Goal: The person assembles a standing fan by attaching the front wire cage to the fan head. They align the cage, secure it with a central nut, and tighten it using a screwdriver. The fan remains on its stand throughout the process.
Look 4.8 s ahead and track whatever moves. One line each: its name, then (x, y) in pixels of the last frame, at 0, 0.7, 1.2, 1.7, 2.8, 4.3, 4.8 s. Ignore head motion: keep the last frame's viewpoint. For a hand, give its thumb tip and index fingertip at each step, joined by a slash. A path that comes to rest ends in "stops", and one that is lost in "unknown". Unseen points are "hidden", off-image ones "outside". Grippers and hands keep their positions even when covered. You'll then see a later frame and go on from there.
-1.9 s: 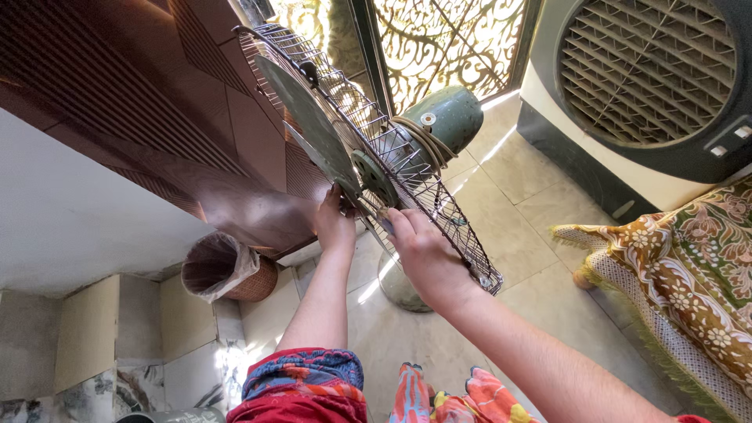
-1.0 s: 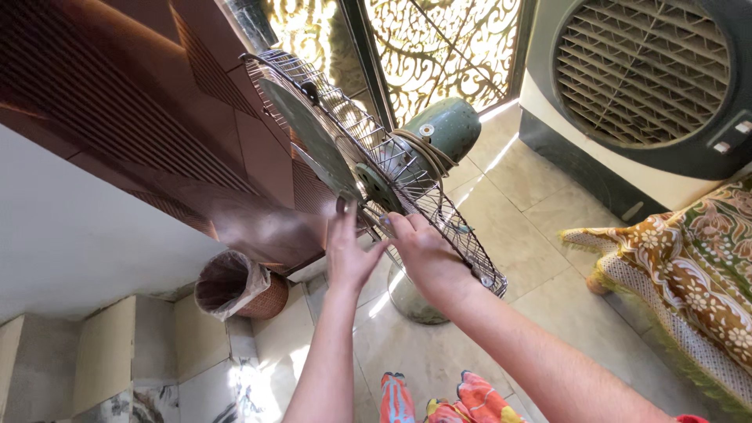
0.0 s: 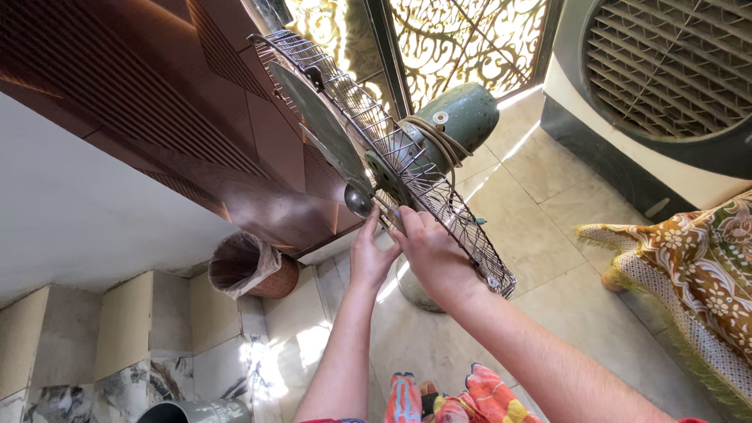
left hand: (404, 241)/(376, 203) (402, 239)/(373, 202) (383, 236)/(354, 211) (315, 218)/(320, 215) (362, 220)/(340, 196) stops
right hand: (397, 234)/(406, 215) (396, 232)/(392, 212) (417, 237)/(398, 212) (414, 240)/(396, 219) (392, 238)/(393, 219) (393, 237)/(407, 229) (394, 240)/(405, 233)

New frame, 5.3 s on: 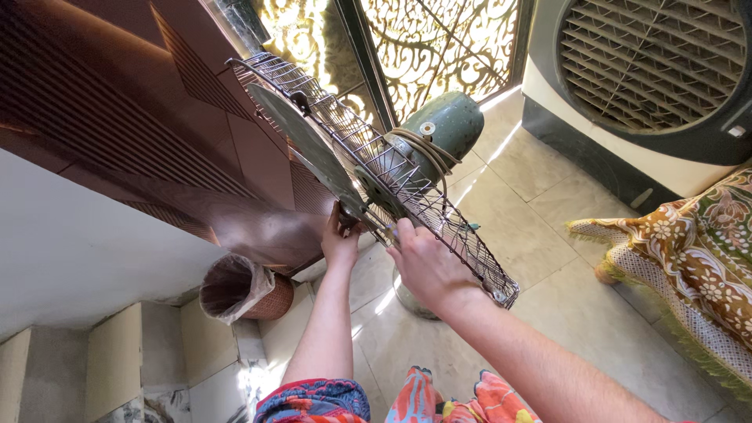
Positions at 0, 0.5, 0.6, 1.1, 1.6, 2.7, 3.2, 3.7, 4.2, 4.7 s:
right hand: (391, 251)/(407, 239) (405, 245)/(406, 243) (414, 245)/(406, 237) (392, 245)/(404, 237) (412, 244)/(407, 244) (391, 244)/(405, 240) (399, 237)/(405, 235) (416, 257)/(416, 252) (412, 264)/(402, 235) (401, 248)/(391, 228)

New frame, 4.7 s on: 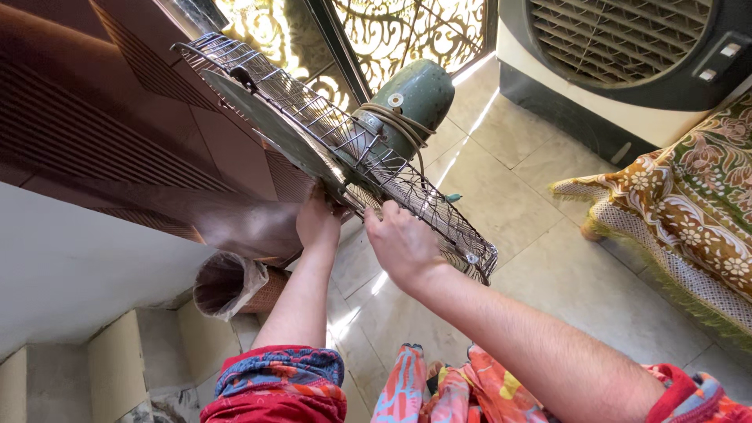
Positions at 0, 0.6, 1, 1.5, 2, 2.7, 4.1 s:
right hand: (381, 228)/(371, 209) (382, 229)/(370, 208) (369, 224)/(372, 217) (385, 231)/(377, 223) (381, 227)/(368, 216) (364, 218)/(378, 225) (386, 226)/(374, 206)

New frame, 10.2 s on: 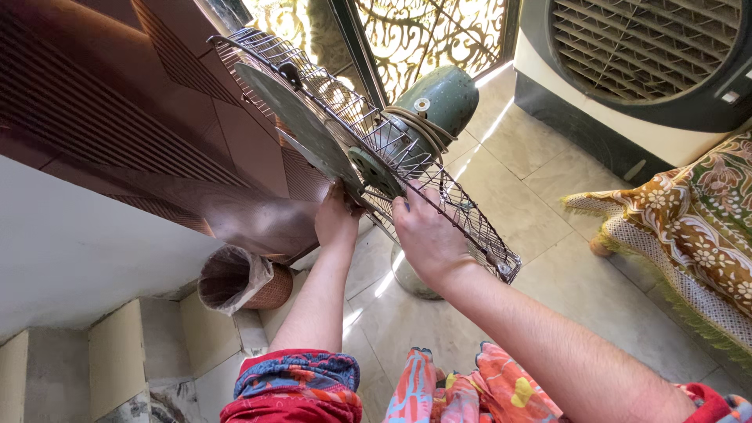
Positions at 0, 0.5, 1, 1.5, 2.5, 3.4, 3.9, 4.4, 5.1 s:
right hand: (412, 219)/(406, 208) (412, 220)/(409, 211) (412, 224)/(409, 217) (407, 227)/(408, 228) (415, 228)/(409, 219) (404, 226)/(394, 217) (403, 226)/(390, 211) stops

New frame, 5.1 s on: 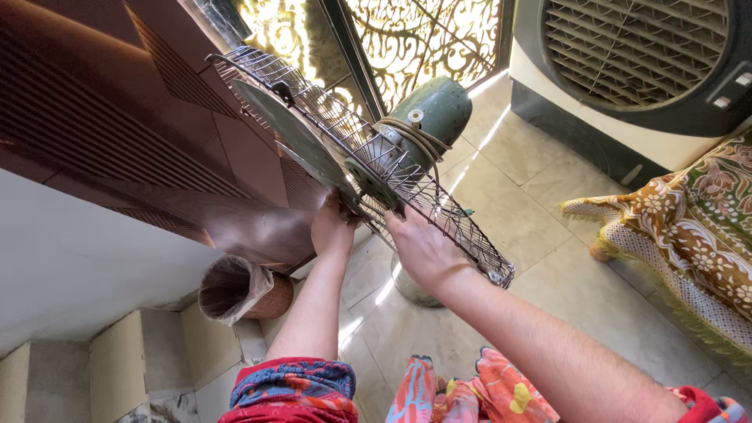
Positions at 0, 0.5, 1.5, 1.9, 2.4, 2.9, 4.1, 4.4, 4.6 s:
right hand: (405, 234)/(391, 220) (396, 228)/(400, 233) (400, 231)/(388, 208) (396, 237)/(387, 218) (397, 237)/(387, 216) (395, 243)/(393, 233) (391, 236)/(389, 221) (393, 239)/(391, 223) (395, 241)/(393, 226)

